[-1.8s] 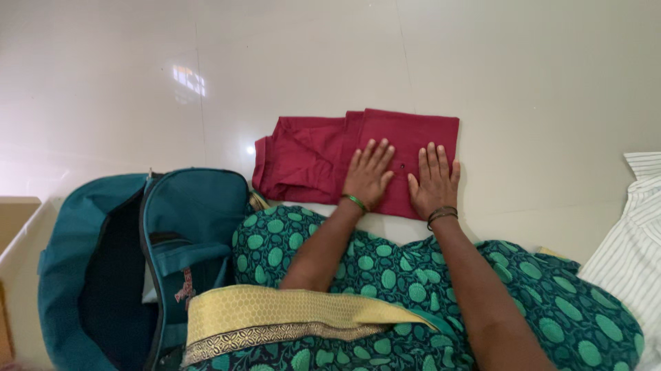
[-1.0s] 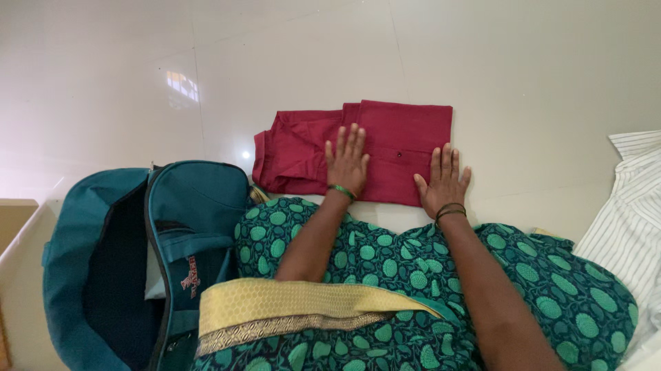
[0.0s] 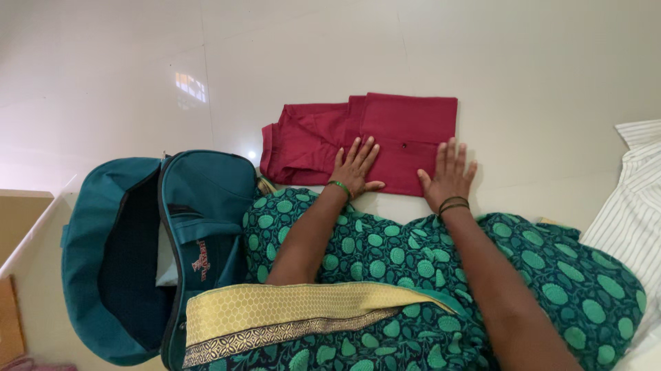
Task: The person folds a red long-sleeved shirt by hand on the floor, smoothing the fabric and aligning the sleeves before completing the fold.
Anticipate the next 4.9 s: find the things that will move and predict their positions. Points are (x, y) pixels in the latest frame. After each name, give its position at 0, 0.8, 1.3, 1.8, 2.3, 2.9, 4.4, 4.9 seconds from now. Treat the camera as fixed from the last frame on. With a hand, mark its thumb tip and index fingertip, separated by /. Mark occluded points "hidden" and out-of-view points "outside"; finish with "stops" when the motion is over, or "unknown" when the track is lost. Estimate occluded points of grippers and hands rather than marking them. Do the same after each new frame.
red long-sleeved shirt: (362, 143) (362, 143) (362, 143) (362, 143) (362, 143) (362, 143) (419, 151) (382, 147)
left hand: (385, 187)/(377, 146) (384, 192)/(378, 147) (382, 191)/(377, 146) (385, 190)/(378, 147) (385, 189)/(379, 145) (384, 189)/(378, 146) (429, 166)/(421, 137) (388, 148)/(392, 131)
right hand: (420, 170)/(443, 144) (415, 191)/(442, 167) (388, 188)/(401, 159) (400, 142)/(422, 118) (399, 120)/(415, 97) (428, 127)/(441, 106) (501, 156)/(511, 151) (395, 144)/(406, 130)

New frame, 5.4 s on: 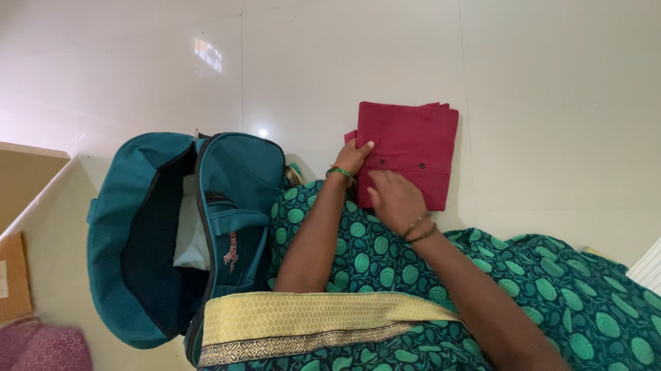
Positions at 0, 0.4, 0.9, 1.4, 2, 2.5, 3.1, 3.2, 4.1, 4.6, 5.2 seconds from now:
red long-sleeved shirt: (405, 155) (401, 160) (401, 161) (403, 155) (403, 152) (400, 151) (412, 157) (413, 156) (472, 158) stops
left hand: (372, 143)/(370, 141) (365, 142)/(352, 131) (361, 140)/(349, 125) (362, 142)/(350, 125) (370, 148)/(352, 125) (365, 148)/(349, 128) (372, 151)/(354, 133) (375, 150)/(354, 133) (411, 177)/(408, 144) stops
right hand: (372, 190)/(374, 176) (413, 198)/(412, 188) (420, 251)/(402, 223) (424, 232)/(439, 203) (435, 190)/(436, 170) (407, 159)/(423, 128) (443, 152)/(458, 139) (447, 149)/(467, 134) (566, 174)/(593, 162) (443, 149)/(488, 131) (503, 144)/(505, 128)

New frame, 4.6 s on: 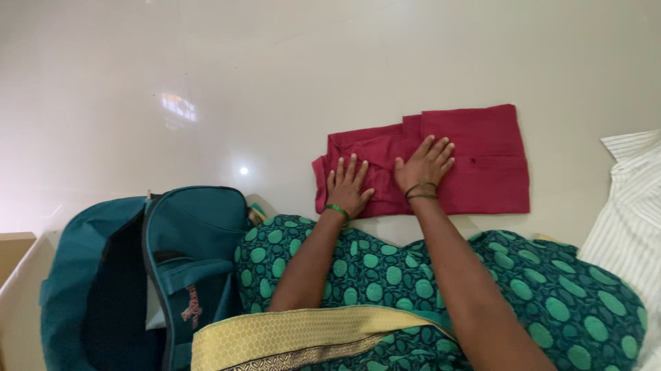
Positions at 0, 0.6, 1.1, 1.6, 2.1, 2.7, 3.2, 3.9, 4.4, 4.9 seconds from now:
left hand: (373, 191)/(366, 161) (375, 189)/(367, 158) (403, 169)/(400, 146) (429, 141)/(414, 129) (437, 144)/(432, 145) (425, 170)/(420, 158) (478, 174)/(476, 165) (425, 163)/(425, 149) (411, 161)/(410, 150) (436, 196)/(401, 158)
right hand: (399, 159)/(434, 136) (451, 145)/(450, 130) (464, 147)/(458, 134) (457, 146)/(452, 130) (458, 147)/(457, 130) (460, 139)/(464, 127) (490, 130)/(494, 116) (437, 156)/(446, 136) (419, 158)/(431, 135) (449, 155)/(447, 139)

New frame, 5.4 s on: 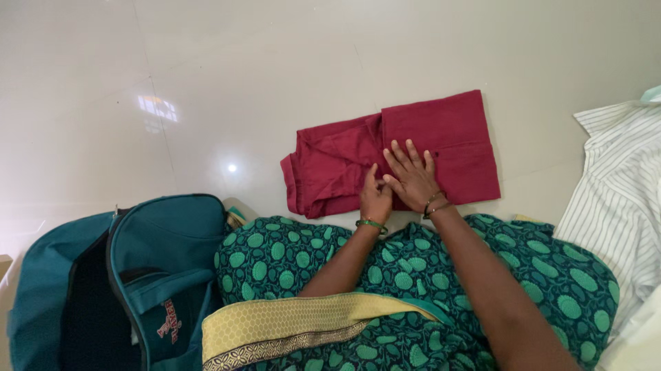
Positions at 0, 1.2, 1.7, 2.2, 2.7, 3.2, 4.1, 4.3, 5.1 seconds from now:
red long-sleeved shirt: (393, 156) (390, 155) (391, 157) (391, 155) (388, 153) (394, 160) (350, 166) (353, 166) (346, 164)
left hand: (387, 185)/(375, 167) (383, 160)/(369, 145) (366, 161)/(357, 151) (384, 160)/(371, 135) (410, 173)/(396, 147) (400, 162)/(388, 137) (322, 158)/(324, 157) (319, 163)/(302, 153) (314, 170)/(300, 152)
right hand: (388, 175)/(391, 149) (408, 165)/(404, 150) (395, 177)/(396, 154) (394, 178)/(394, 153) (467, 144)/(492, 126) (474, 149)/(481, 144) (312, 198)/(317, 179) (355, 178)/(357, 172) (406, 235)/(405, 202)

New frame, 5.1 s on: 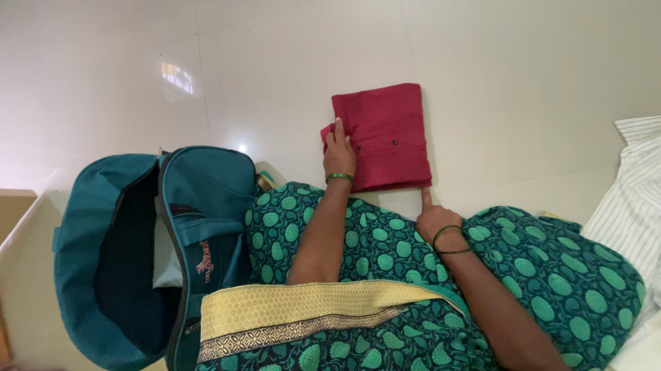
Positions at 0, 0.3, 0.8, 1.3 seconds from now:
right hand: (426, 214)/(429, 183) (424, 205)/(422, 191) (428, 197)/(433, 174) (446, 179)/(447, 174)

